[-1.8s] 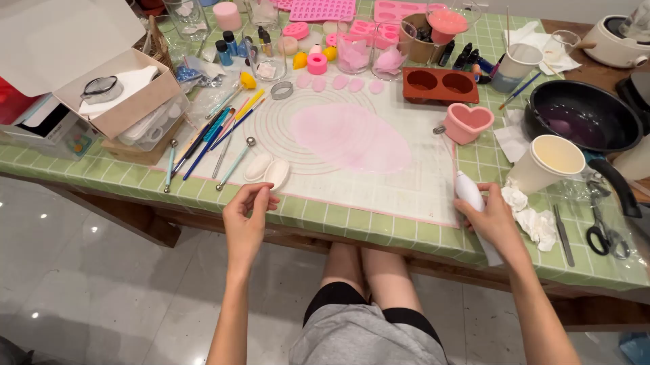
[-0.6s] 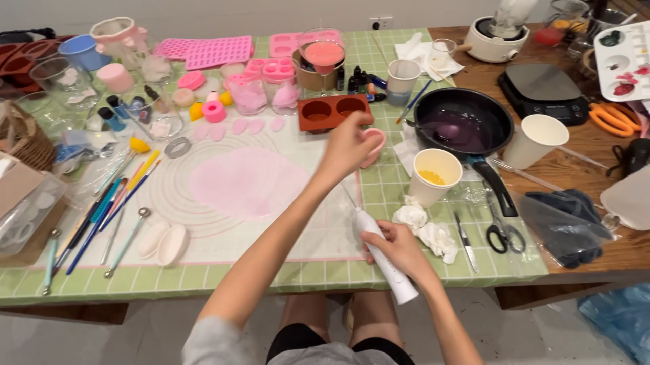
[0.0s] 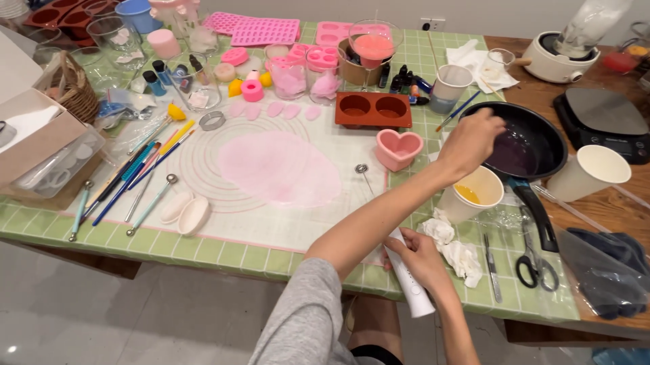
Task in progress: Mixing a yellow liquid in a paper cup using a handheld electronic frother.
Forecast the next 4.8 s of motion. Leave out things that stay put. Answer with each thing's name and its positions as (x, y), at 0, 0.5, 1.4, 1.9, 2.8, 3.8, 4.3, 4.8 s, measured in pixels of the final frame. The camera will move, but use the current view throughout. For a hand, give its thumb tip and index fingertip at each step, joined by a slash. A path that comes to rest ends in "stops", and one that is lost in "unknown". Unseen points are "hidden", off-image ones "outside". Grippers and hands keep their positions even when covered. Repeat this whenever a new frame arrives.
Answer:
metal spoon: (502, 132) (492, 132) (258, 126) (255, 138) (255, 145) (256, 146) (252, 145) (228, 136)
left hand: (500, 131)/(501, 128) (482, 119)/(483, 117) (220, 111)/(239, 126) (235, 126)/(246, 138) (225, 132)/(236, 144) (221, 131)/(231, 143) (214, 129)/(226, 142) (193, 128)/(205, 138)

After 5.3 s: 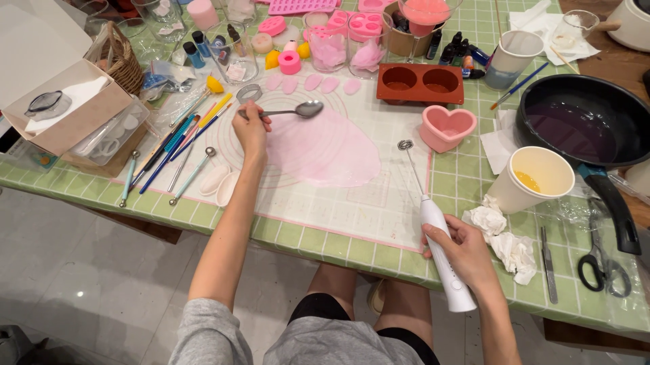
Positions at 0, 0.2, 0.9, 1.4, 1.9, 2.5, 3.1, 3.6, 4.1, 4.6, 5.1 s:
metal spoon: (283, 112) (275, 108) (286, 113) (270, 109) (271, 111) (272, 111) (275, 113) (284, 115) (270, 109) (262, 111) (269, 114)
left hand: (251, 99)/(261, 111) (238, 97)/(250, 109) (251, 99)/(262, 112) (232, 96)/(243, 109) (233, 99)/(245, 111) (238, 101)/(249, 113) (240, 103)/(250, 115) (248, 102)/(257, 114) (232, 99)/(243, 110) (223, 101)/(236, 113) (228, 105)/(239, 117)

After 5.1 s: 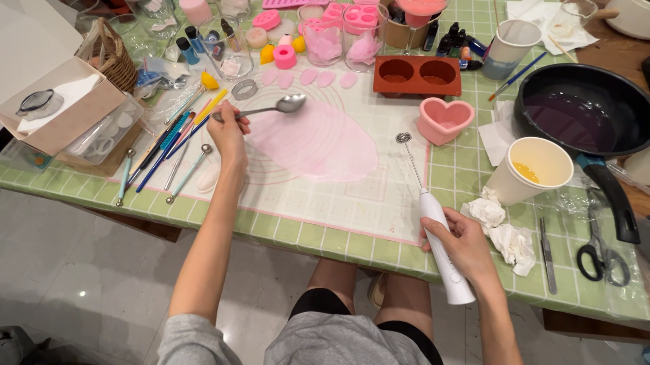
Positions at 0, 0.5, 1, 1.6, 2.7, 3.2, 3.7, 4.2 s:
metal spoon: (264, 109) (309, 154) (304, 168) (304, 169) (540, 101) (527, 108) (524, 101) (336, 127)
left hand: (222, 102)/(234, 113) (267, 136)/(276, 150) (258, 152)/(269, 165) (259, 154)/(270, 168) (524, 59)/(520, 82) (512, 70)/(508, 90) (480, 71)/(487, 87) (282, 101)/(293, 117)

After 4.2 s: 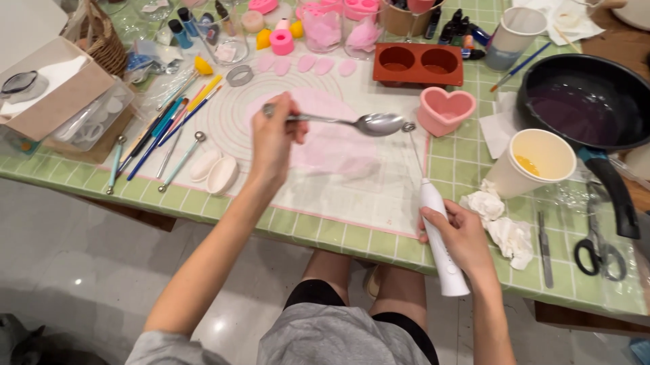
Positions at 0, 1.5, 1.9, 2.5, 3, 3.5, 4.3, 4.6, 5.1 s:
metal spoon: (338, 121) (301, 157) (290, 156) (279, 159) (304, 155) (289, 154) (300, 161) (294, 166) (277, 169)
left hand: (282, 93)/(294, 110) (258, 138)/(268, 155) (246, 140)/(257, 155) (228, 142)/(240, 156) (261, 137)/(270, 155) (260, 150)/(267, 163) (252, 144)/(265, 161) (249, 147)/(260, 163) (228, 153)/(240, 170)

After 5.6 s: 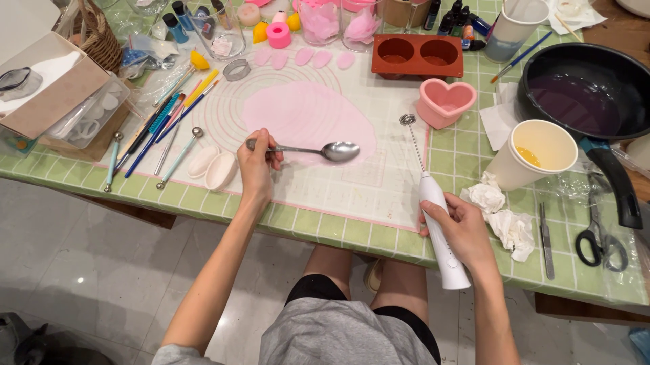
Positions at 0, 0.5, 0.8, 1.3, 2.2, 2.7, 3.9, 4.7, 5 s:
metal spoon: (307, 150) (319, 136) (309, 153) (326, 124) (310, 153) (310, 146) (301, 150) (269, 163) (286, 167)
left hand: (262, 129)/(272, 146) (276, 118)/(288, 134) (263, 132)/(272, 147) (284, 107)/(296, 124) (262, 139)/(273, 153) (266, 134)/(279, 149) (256, 141)/(269, 155) (220, 159)/(234, 172) (239, 159)/(252, 171)

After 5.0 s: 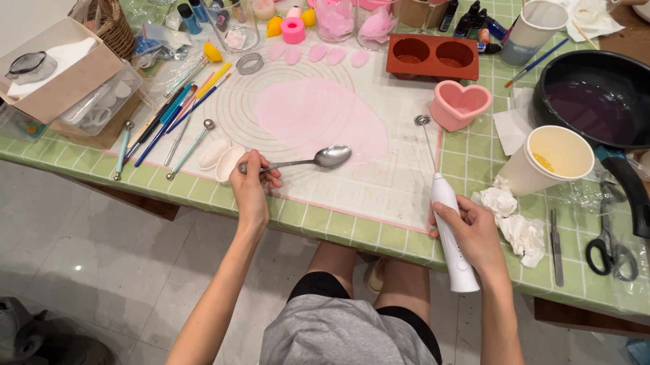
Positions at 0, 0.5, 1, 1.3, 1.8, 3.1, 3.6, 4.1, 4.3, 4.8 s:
white handheld electric frother: (450, 223) (451, 224) (451, 223) (452, 224) (446, 229) (444, 174) (409, 150) (393, 148) (398, 149) (598, 206)
metal spoon: (299, 162) (286, 164) (279, 125) (477, 25) (553, 97) (607, 102) stops
paper cup with yellow liquid: (550, 160) (550, 160) (550, 160) (550, 160) (550, 160) (550, 160) (563, 157) (618, 161) outside outside
left hand: (251, 152)/(263, 165) (232, 153)/(246, 166) (214, 119)/(228, 130) (418, 4)/(428, 2) (562, 56)/(555, 64) (434, 222)/(430, 202) (396, 194)/(395, 181) (380, 193)/(379, 179) (384, 195)/(384, 181) (530, 254)/(511, 210)
right hand: (436, 207)/(432, 206) (436, 206)/(431, 207) (437, 206)/(432, 205) (440, 206)/(435, 207) (433, 205)/(429, 208) (507, 179)/(522, 153) (521, 165)/(582, 145) (558, 165)/(648, 137) (583, 196)/outside outside

